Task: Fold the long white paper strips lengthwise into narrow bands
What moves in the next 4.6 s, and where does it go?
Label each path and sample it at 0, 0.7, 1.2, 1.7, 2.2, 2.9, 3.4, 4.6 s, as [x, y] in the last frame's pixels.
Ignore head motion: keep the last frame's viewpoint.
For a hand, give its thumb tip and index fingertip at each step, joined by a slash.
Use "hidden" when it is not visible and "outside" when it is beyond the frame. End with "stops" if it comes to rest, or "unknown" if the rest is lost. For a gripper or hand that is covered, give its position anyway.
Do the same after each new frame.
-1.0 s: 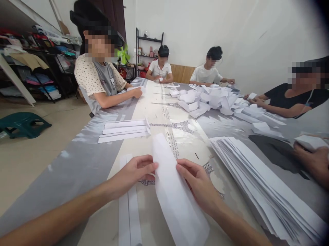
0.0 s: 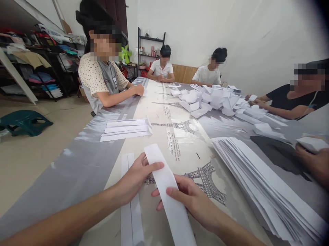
long white paper strip: [168, 191] [166, 185] [160, 178] [151, 166] [157, 169] [164, 175] [165, 186] [160, 187]
left hand: [164, 162]/[164, 160] [155, 148]/[157, 154] [142, 141]/[139, 149] [132, 133]/[131, 138] [142, 150]/[139, 155] [152, 174]/[156, 171] [154, 165]/[157, 163] [152, 165]/[149, 148]
right hand: [166, 186]/[156, 191] [166, 179]/[176, 200] [168, 176]/[178, 197] [170, 176]/[179, 199] [177, 183]/[170, 173] [174, 178]/[173, 187] [174, 181]/[165, 174] [161, 189]/[152, 177]

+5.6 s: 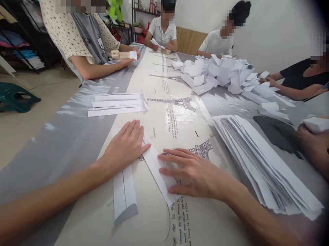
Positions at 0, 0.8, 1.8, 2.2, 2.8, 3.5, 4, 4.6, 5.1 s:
long white paper strip: [157, 164] [154, 162] [158, 159] [160, 160] [153, 159] [154, 159] [152, 156] [156, 157] [157, 153]
left hand: [150, 143]/[145, 129] [156, 163]/[165, 162] [162, 177]/[156, 176] [143, 146]/[156, 145] [139, 150]/[147, 150] [142, 147]/[141, 151] [141, 142]/[142, 147] [142, 150]/[141, 148] [142, 143]/[144, 147]
right hand: [170, 192]/[160, 175] [181, 197]/[181, 211] [167, 167]/[165, 164] [169, 167]/[164, 161] [187, 183]/[158, 169] [168, 171]/[159, 172] [168, 168]/[157, 163] [171, 167]/[163, 160] [169, 160]/[162, 156]

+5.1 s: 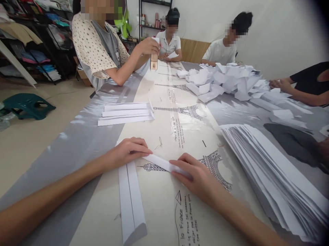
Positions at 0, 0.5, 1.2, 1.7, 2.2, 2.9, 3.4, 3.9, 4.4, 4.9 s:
long white paper strip: [164, 164] [163, 160] [162, 164] [163, 165] [162, 165] [156, 170] [155, 172] [155, 174] [156, 175] [155, 171]
left hand: [149, 153]/[152, 157] [147, 147]/[150, 151] [158, 158]/[149, 150] [160, 158]/[150, 138] [160, 160]/[149, 137] [153, 161]/[151, 137] [153, 161]/[150, 136] [162, 163]/[151, 135] [162, 164]/[152, 135] [155, 150]/[151, 138]
right hand: [176, 171]/[169, 166] [175, 167]/[171, 167] [177, 175]/[183, 184] [177, 174]/[180, 185] [180, 176]/[163, 174] [179, 212]/[162, 206] [176, 214]/[160, 214] [174, 236]/[159, 215] [161, 198]/[164, 197] [163, 196]/[160, 186]

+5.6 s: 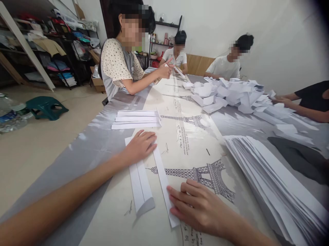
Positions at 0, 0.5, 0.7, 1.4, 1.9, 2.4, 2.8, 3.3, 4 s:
long white paper strip: [162, 176] [162, 177] [162, 177] [163, 178] [164, 178] [162, 177] [172, 174] [182, 166] [174, 184]
folded white paper band: [138, 174] [138, 174] [138, 174] [138, 174] [138, 174] [138, 174] [144, 183] [149, 180] [156, 181]
left hand: [156, 143]/[158, 140] [155, 145]/[158, 139] [155, 154]/[161, 155] [162, 178]/[164, 163] [160, 191]/[172, 174] [158, 161]/[163, 144] [162, 161]/[161, 145] [143, 161]/[141, 162] [160, 169]/[163, 153]
right hand: [173, 207]/[173, 204] [175, 212]/[173, 204] [175, 212]/[173, 205] [175, 212]/[172, 202] [177, 203]/[171, 200] [172, 204]/[176, 208] [175, 184]/[178, 183] [184, 175]/[190, 177] [179, 180]/[172, 174]

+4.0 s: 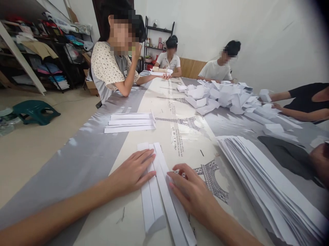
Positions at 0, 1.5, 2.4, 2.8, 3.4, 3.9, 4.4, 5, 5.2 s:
long white paper strip: [168, 188] [164, 187] [162, 185] [163, 185] [161, 183] stops
folded white paper band: [150, 186] [148, 179] [146, 176] stops
left hand: [154, 173]/[157, 157] [156, 168]/[158, 154] [156, 171]/[157, 151] [156, 170]/[158, 150] [155, 169]/[157, 150] [155, 169]/[157, 150] [157, 169]/[160, 152] [155, 169]/[159, 154] [154, 168]/[158, 154]
right hand: [173, 183]/[166, 177] [154, 182]/[154, 162] [155, 177]/[154, 161] [157, 187]/[155, 174] [164, 234]/[158, 222] [170, 230]/[159, 227] [167, 219]/[160, 227] [164, 229]/[162, 232] [165, 226]/[163, 234]

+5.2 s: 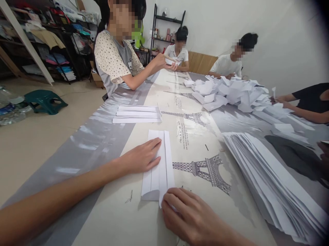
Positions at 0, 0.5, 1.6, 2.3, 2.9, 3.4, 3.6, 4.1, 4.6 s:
long white paper strip: [166, 169] [165, 166] stops
left hand: [160, 158]/[164, 145] [160, 158]/[163, 146] [162, 156]/[166, 155] [157, 210]/[159, 208] [162, 213]/[168, 197] [160, 219]/[168, 198] [161, 218]/[168, 199] [162, 219]/[167, 201] [166, 216]/[158, 207]
right hand: [170, 208]/[167, 215] [168, 199]/[164, 205] [167, 192]/[166, 192] [168, 193]/[166, 191] [183, 211]/[170, 206] [184, 208]/[173, 206] [183, 207]/[174, 209] [179, 211]/[176, 209] [175, 203]/[184, 212]

